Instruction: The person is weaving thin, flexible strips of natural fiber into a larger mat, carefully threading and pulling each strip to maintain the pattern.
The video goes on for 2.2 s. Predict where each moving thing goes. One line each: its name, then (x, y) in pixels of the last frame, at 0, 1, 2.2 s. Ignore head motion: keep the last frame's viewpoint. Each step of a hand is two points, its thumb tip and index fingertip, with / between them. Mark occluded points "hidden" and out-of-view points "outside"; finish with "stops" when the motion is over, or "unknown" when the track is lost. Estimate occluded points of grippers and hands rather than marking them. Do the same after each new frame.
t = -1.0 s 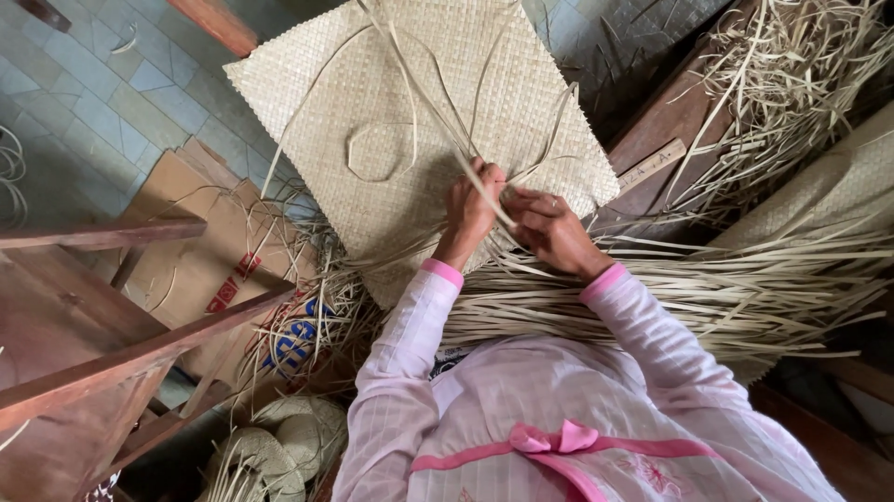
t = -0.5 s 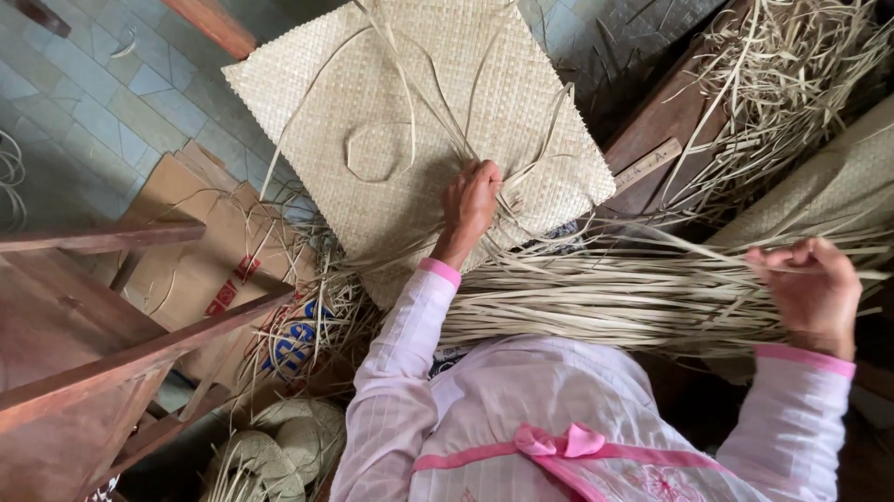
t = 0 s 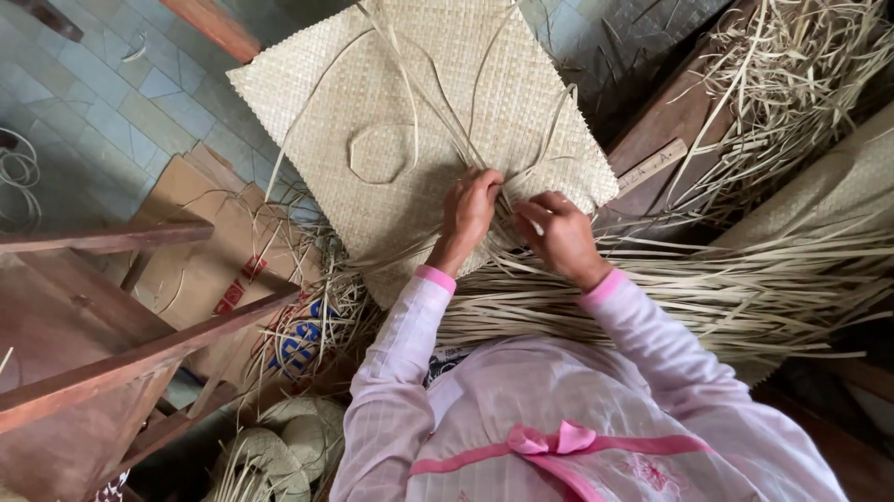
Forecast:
thin pale fiber strip: (553, 130) (577, 135) (554, 144)
right hand: (519, 222)/(519, 212) (521, 184)/(530, 187) (511, 213)/(506, 185)

